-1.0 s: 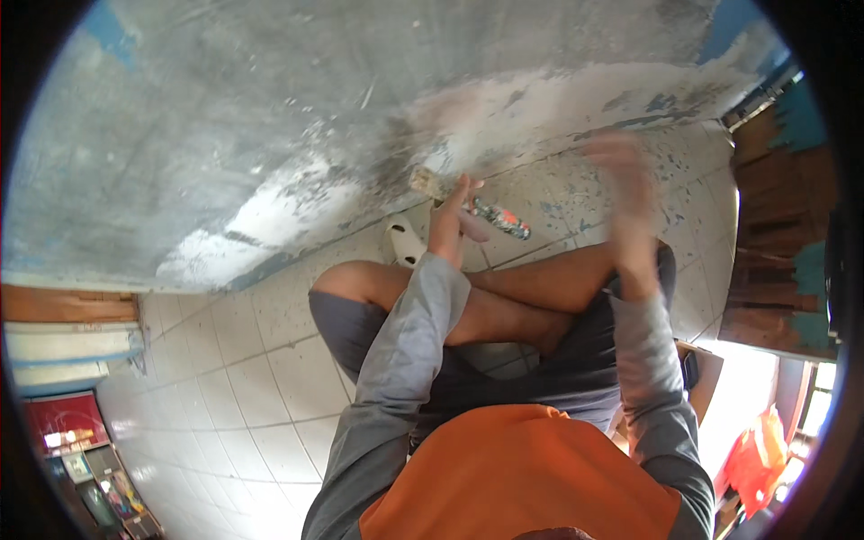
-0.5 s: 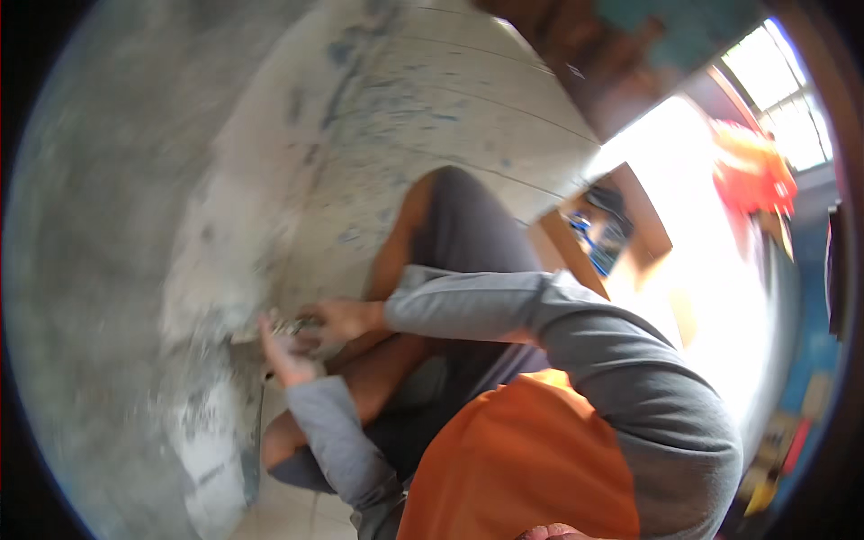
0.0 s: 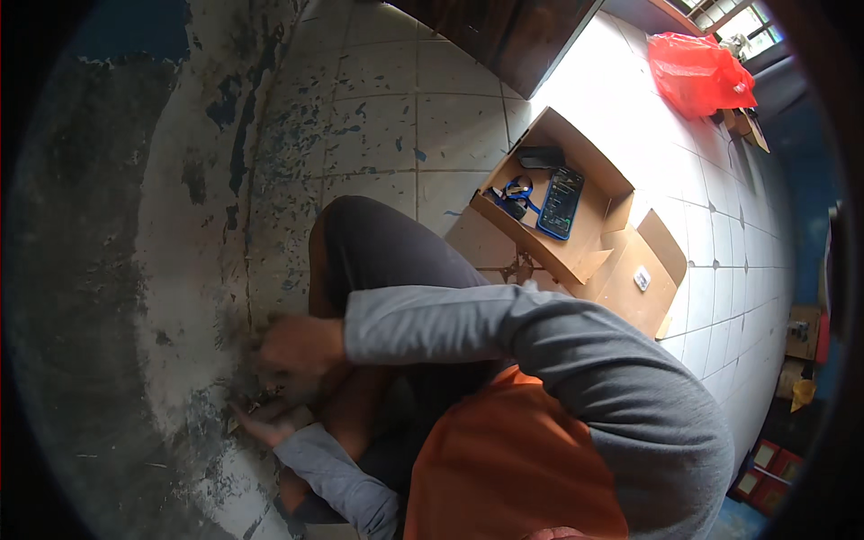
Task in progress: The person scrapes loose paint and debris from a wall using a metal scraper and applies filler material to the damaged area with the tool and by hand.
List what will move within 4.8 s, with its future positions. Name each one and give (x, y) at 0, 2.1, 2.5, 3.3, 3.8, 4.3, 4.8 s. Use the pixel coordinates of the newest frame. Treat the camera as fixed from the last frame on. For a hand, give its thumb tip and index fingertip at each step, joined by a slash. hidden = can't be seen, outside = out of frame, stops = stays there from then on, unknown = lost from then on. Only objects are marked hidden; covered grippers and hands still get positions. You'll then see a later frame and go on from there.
metal scraper with orange and black handle: (259, 408) (266, 372) (259, 382) (197, 393) (168, 422) stops
rolled piece of sandpaper: (271, 409) (273, 382) (275, 387) (197, 432) (225, 432) (221, 442) (226, 434)
left hand: (231, 403)/(243, 388) (232, 386)/(244, 367) (232, 389)/(242, 368) (187, 417)/(180, 411) (216, 411)/(175, 433) (219, 416)/(172, 437) (223, 409)/(177, 432)

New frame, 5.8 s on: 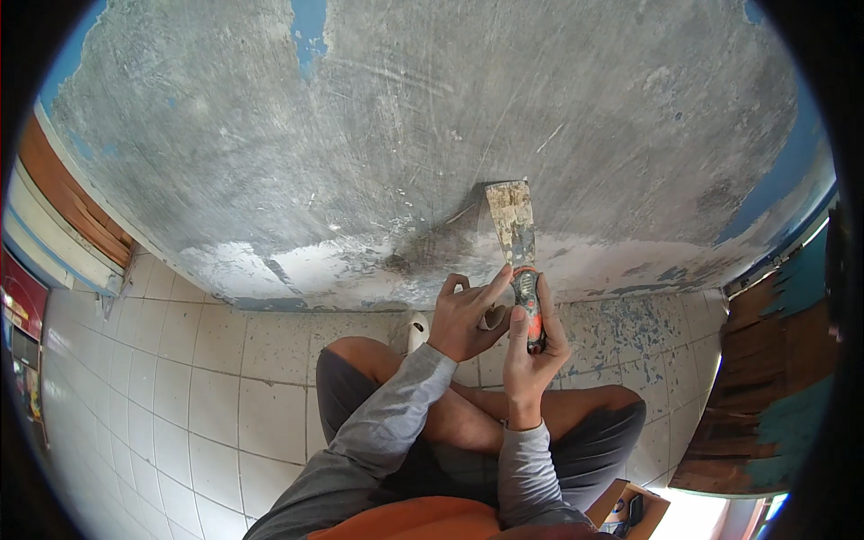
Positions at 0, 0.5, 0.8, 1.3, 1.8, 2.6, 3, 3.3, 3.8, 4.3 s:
metal scraper with orange and black handle: (524, 265) (524, 266) (523, 264) (512, 261) (490, 292) (500, 310) stops
rolled piece of sandpaper: (493, 317) (496, 317) (494, 316) (490, 315) (460, 297) (447, 294) (438, 291) stops
left hand: (510, 313)/(507, 262) (514, 316)/(508, 262) (512, 316)/(507, 262) (502, 315)/(502, 274) (475, 295)/(476, 279) (465, 292)/(463, 285) (457, 285)/(454, 278) stops
right hand: (519, 310)/(541, 279) (521, 307)/(542, 278) (521, 308)/(541, 279) (509, 302)/(529, 271) (495, 326)/(511, 305) (490, 336)/(500, 324) (489, 338)/(498, 325) stops

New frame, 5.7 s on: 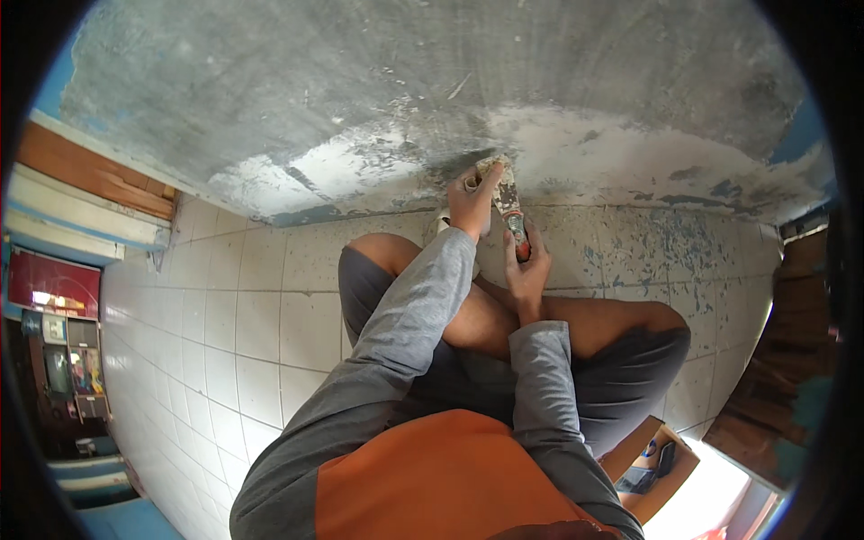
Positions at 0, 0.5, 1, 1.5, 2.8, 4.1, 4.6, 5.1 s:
metal scraper with orange and black handle: (510, 209) (489, 180) (479, 169) (474, 168) (477, 167) (457, 171) stops
rolled piece of sandpaper: (473, 182) (445, 170) (433, 155) (431, 149) (437, 150) (420, 166) stops
left hand: (498, 166)/(497, 179) (454, 124)/(463, 139) (450, 120)/(457, 136) (447, 120)/(456, 133) (447, 123)/(459, 128) (422, 131)/(444, 129) (423, 128)/(447, 128) (420, 124)/(445, 129)
right hand: (509, 237)/(521, 223) (496, 224)/(510, 195) (478, 214)/(505, 181) (472, 215)/(500, 186) (472, 208)/(497, 181) (465, 214)/(480, 173) (467, 215)/(482, 181) (462, 210)/(479, 175)

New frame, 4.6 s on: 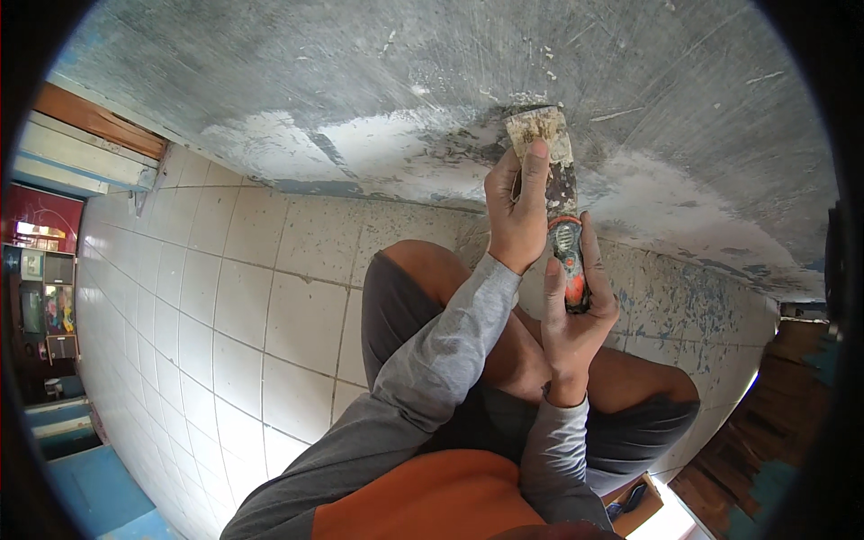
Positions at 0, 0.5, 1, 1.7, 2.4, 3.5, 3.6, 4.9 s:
metal scraper with orange and black handle: (562, 211) (555, 206) (550, 203) (556, 209) (567, 206) (578, 203) (579, 203) (568, 213)
right hand: (553, 266)/(580, 228) (546, 256)/(576, 218) (535, 246)/(570, 211) (544, 255)/(577, 219) (555, 254)/(583, 221) (574, 253)/(603, 209) (575, 252)/(603, 208) (564, 268)/(595, 222)

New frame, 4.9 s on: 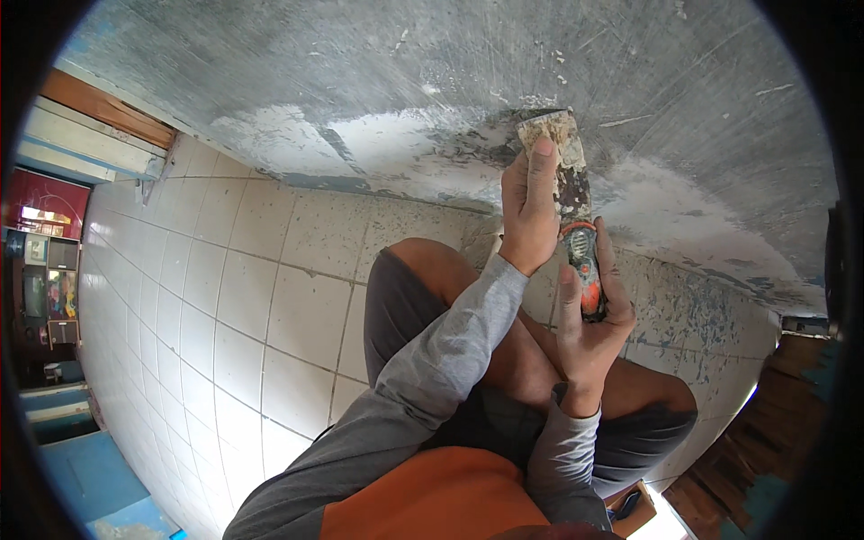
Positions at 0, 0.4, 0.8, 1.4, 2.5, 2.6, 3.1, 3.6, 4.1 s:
metal scraper with orange and black handle: (575, 217) (582, 220) (590, 220) (579, 216) (593, 215) (591, 214) (570, 209) (580, 210) (588, 250)
left hand: (540, 140)/(572, 157) (545, 144)/(568, 163) (548, 142)/(575, 174) (544, 141)/(571, 164) (546, 134)/(575, 159) (538, 132)/(574, 156) (531, 134)/(565, 145) (534, 136)/(564, 151) (605, 193)/(592, 218)
right hand: (569, 272)/(601, 228) (576, 276)/(606, 233) (585, 276)/(611, 235) (573, 267)/(602, 229) (595, 268)/(620, 220) (590, 266)/(619, 217) (563, 259)/(593, 217) (569, 259)/(599, 215) (565, 283)/(585, 260)

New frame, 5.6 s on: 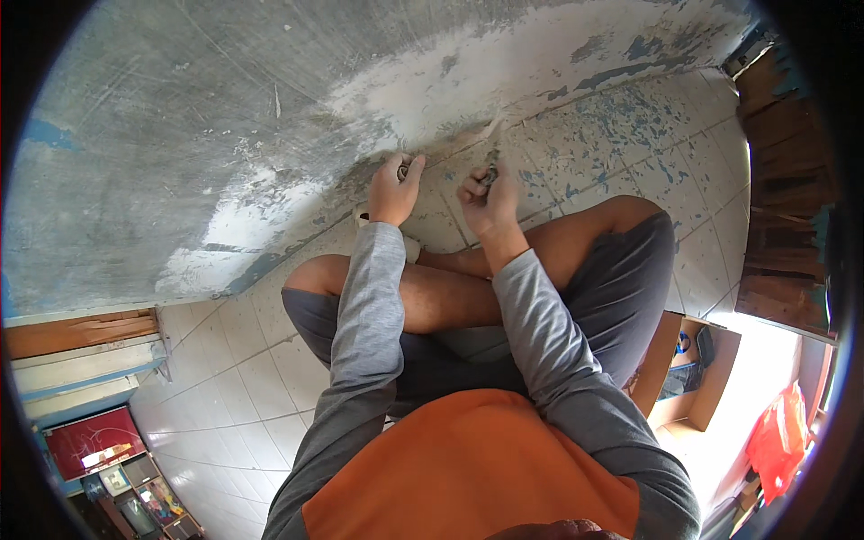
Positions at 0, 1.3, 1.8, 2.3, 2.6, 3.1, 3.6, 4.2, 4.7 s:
metal scraper with orange and black handle: (493, 157) (468, 164) (483, 166) (490, 157) (477, 160) (475, 162) (449, 154) (429, 164) (420, 169)
rolled piece of sandpaper: (404, 171) (409, 171) (416, 175) (423, 170) (417, 173) (408, 177) (391, 184) hidden hidden
left hand: (422, 158)/(412, 168) (428, 158)/(418, 169) (435, 160)/(423, 170) (437, 162)/(423, 164) (428, 159)/(422, 168) (424, 165)/(414, 177) (421, 168)/(415, 174) (404, 158)/(406, 165) (416, 159)/(426, 173)
right hand: (501, 161)/(488, 170) (476, 165)/(465, 173) (486, 168)/(490, 173) (488, 159)/(493, 166) (470, 164)/(475, 168) (468, 151)/(473, 154) (457, 149)/(457, 154) (435, 170)/(413, 178) (422, 190)/(435, 176)

